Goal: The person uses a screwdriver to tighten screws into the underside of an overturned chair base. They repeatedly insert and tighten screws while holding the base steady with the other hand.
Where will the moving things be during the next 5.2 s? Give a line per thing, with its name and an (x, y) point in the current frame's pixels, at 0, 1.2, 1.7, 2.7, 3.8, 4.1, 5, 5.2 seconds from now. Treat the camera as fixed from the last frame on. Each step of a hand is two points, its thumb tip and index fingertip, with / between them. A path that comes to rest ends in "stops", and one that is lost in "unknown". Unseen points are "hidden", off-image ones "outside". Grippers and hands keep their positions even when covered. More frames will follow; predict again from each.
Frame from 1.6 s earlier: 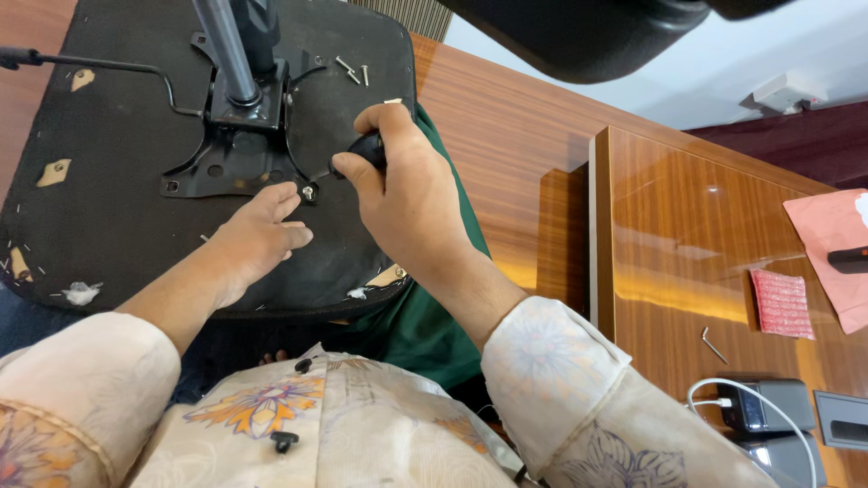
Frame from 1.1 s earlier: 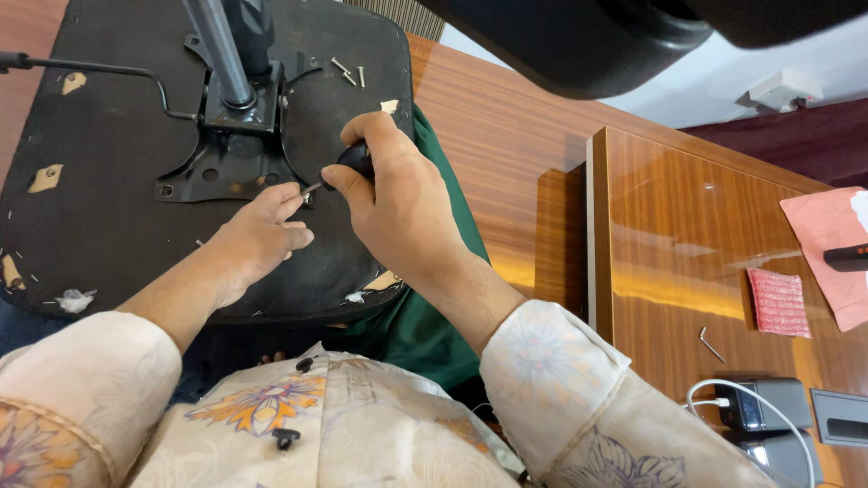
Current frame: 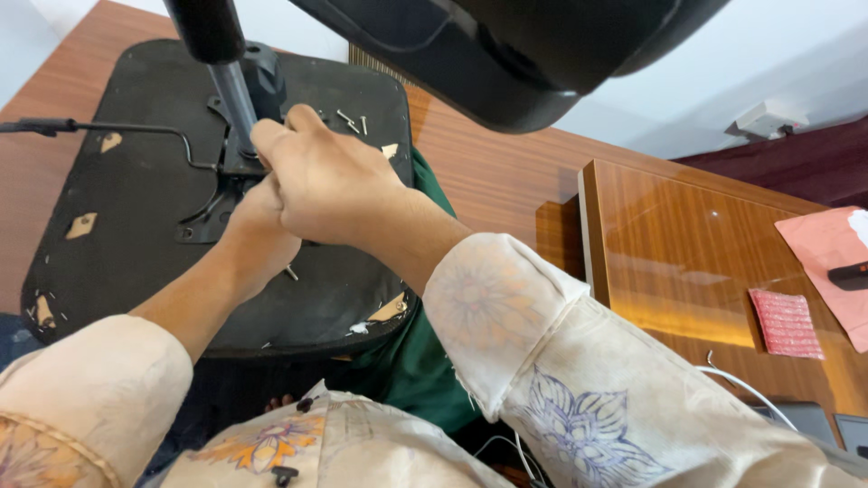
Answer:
left hand: (316, 200)/(327, 186) (322, 184)/(328, 172) (327, 207)/(318, 182) (325, 217)/(316, 184) (304, 195)/(309, 185) (306, 212)/(314, 203) (307, 214)/(312, 218) (315, 212)/(317, 216)
right hand: (280, 188)/(274, 160) (282, 183)/(280, 151) (281, 176)/(282, 145) (275, 168)/(280, 135) (279, 183)/(268, 158) (278, 194)/(254, 153) (289, 208)/(258, 155) (284, 206)/(260, 154)

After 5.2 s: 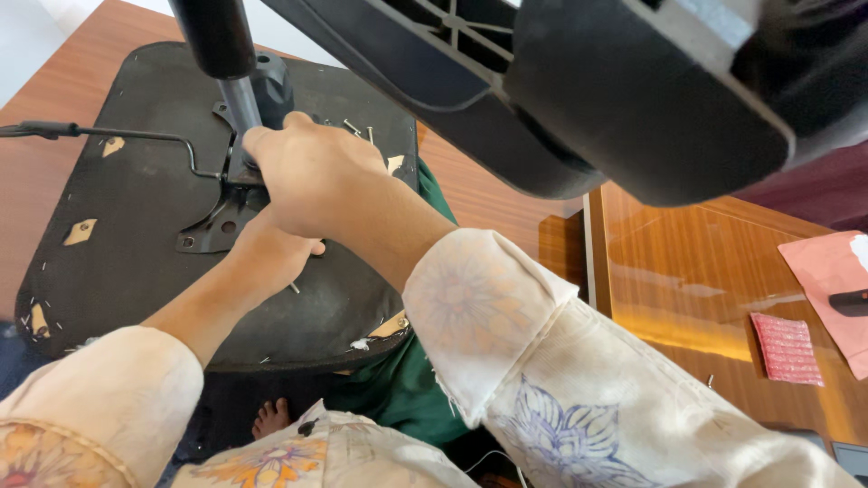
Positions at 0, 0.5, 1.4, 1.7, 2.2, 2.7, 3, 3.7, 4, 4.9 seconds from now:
left hand: (322, 220)/(323, 224) (322, 261)/(312, 211) (308, 294)/(301, 239) (308, 294)/(301, 239) (305, 295)/(301, 240) (301, 297)/(298, 238) (305, 297)/(301, 239) stops
right hand: (293, 216)/(271, 162) (311, 211)/(292, 163) (320, 192)/(295, 152) (299, 183)/(294, 159) (292, 184)/(281, 162) (307, 184)/(294, 153) (306, 186)/(293, 153) (326, 201)/(299, 168) (314, 184)/(298, 152) (304, 188)/(300, 166)

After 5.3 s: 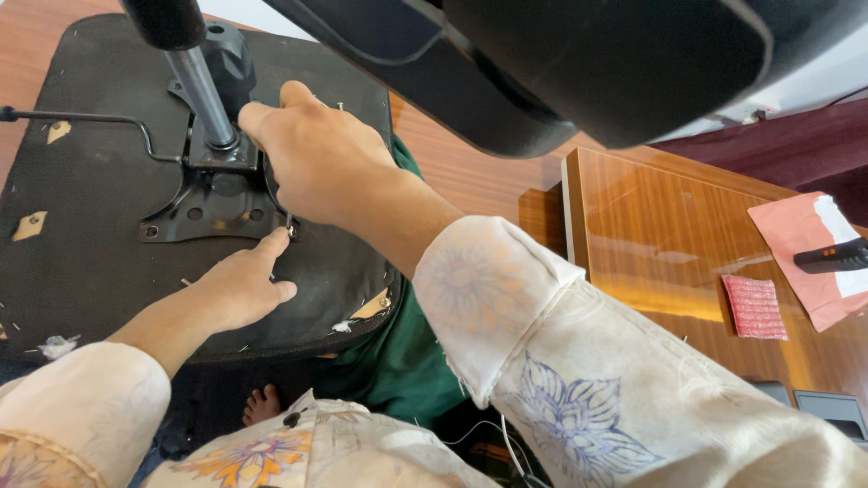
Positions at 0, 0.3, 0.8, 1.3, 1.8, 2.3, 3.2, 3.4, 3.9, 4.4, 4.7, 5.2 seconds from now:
black-handled screwdriver: (289, 220) (288, 222) (288, 219) (286, 227) (287, 224) (285, 228) hidden hidden hidden (275, 186) (281, 190) (273, 201)
left hand: (288, 291)/(281, 230) (287, 291)/(280, 230) (286, 290)/(277, 230) (285, 291)/(276, 230) (287, 292)/(280, 231) (286, 292)/(279, 232) (286, 292)/(279, 230) (286, 291)/(280, 231) (295, 239)/(286, 206) (296, 196)/(295, 176) (302, 203)/(303, 179) (301, 212)/(298, 185)
right hand: (300, 180)/(266, 142) (296, 178)/(270, 136) (299, 183)/(289, 135) (290, 186)/(277, 137) (292, 180)/(272, 135) (282, 188)/(262, 152) (280, 192)/(248, 149) (278, 203)/(243, 155) (272, 205)/(256, 154) (284, 199)/(279, 152) (289, 199)/(287, 159) (284, 202)/(278, 176)

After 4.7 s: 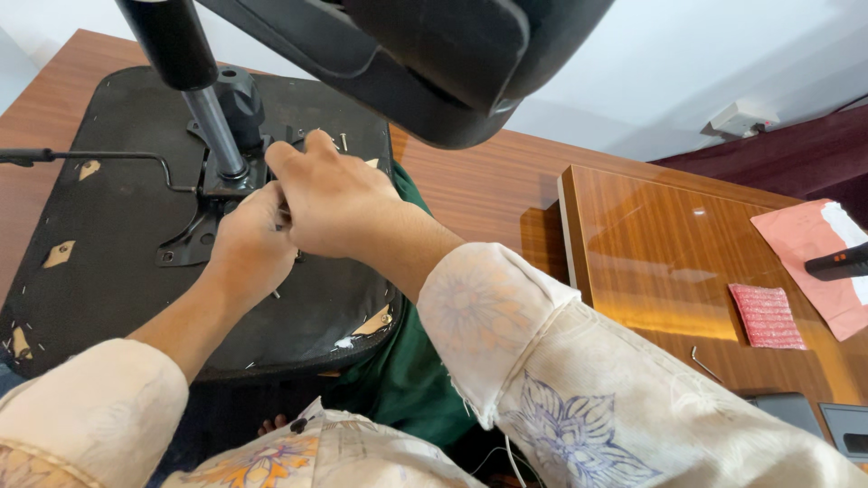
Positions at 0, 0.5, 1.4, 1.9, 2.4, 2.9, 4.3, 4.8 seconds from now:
black-handled screwdriver: (283, 210) (276, 221) (298, 245) (295, 242) (294, 242) (293, 243) (273, 220) (279, 224)
left hand: (305, 222)/(305, 199) (304, 231)/(301, 205) (270, 324)/(271, 269) (269, 326)/(274, 273) (271, 331)/(275, 276) (284, 287)/(273, 254) (299, 221)/(303, 211) (305, 219)/(308, 193)
right hand: (290, 219)/(288, 180) (286, 222)/(280, 197) (307, 207)/(288, 167) (302, 202)/(280, 175) (279, 206)/(256, 173) (278, 196)/(260, 169) (277, 206)/(292, 174) (283, 201)/(287, 179)

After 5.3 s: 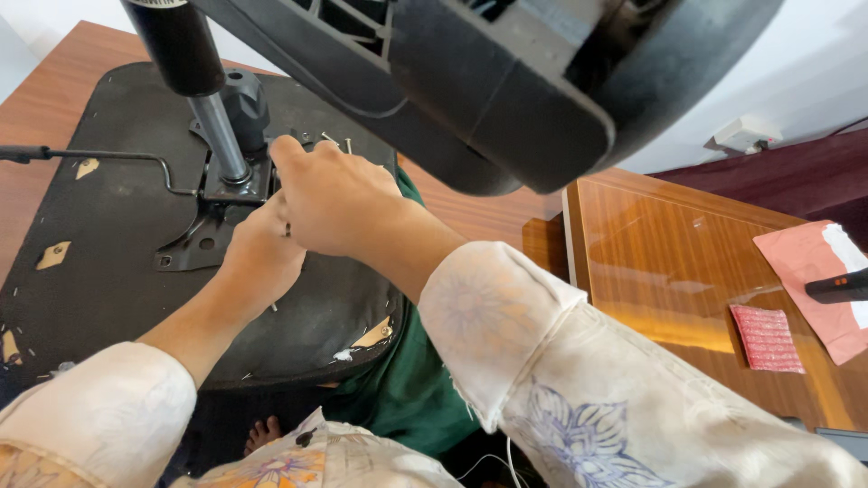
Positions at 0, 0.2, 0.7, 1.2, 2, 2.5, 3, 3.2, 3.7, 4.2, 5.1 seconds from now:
left hand: (312, 222)/(314, 200) (314, 225)/(315, 197) (315, 222)/(316, 196) (315, 217)/(311, 188) (322, 229)/(309, 189) (324, 231)/(317, 201) (325, 230)/(309, 198) (319, 235)/(307, 204) (315, 243)/(306, 192) stops
right hand: (297, 221)/(295, 170) (296, 223)/(290, 177) (288, 211)/(292, 177) (293, 212)/(293, 185) (294, 204)/(293, 173) (295, 203)/(293, 168) (296, 219)/(287, 174) (304, 218)/(291, 174) (300, 219)/(292, 174) (299, 216)/(300, 180) (282, 216)/(273, 177)

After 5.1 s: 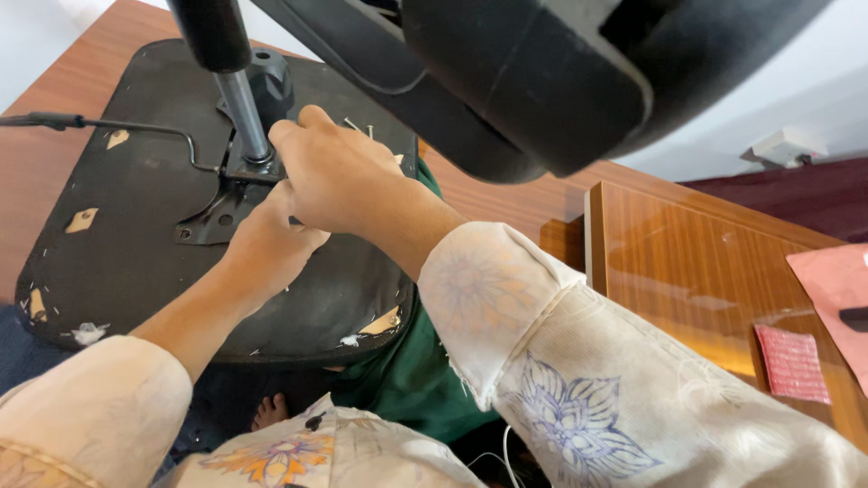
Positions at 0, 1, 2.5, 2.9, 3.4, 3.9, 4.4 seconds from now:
left hand: (330, 224)/(317, 185) (319, 229)/(291, 175) (343, 222)/(344, 189) (336, 228)/(330, 187) (335, 228)/(327, 184) (331, 223)/(325, 181) (314, 202)/(312, 188)
right hand: (299, 195)/(292, 156) (293, 205)/(271, 158) (309, 196)/(295, 160) (331, 209)/(319, 161) (318, 202)/(306, 162) (310, 187)/(307, 144) (290, 196)/(283, 159)

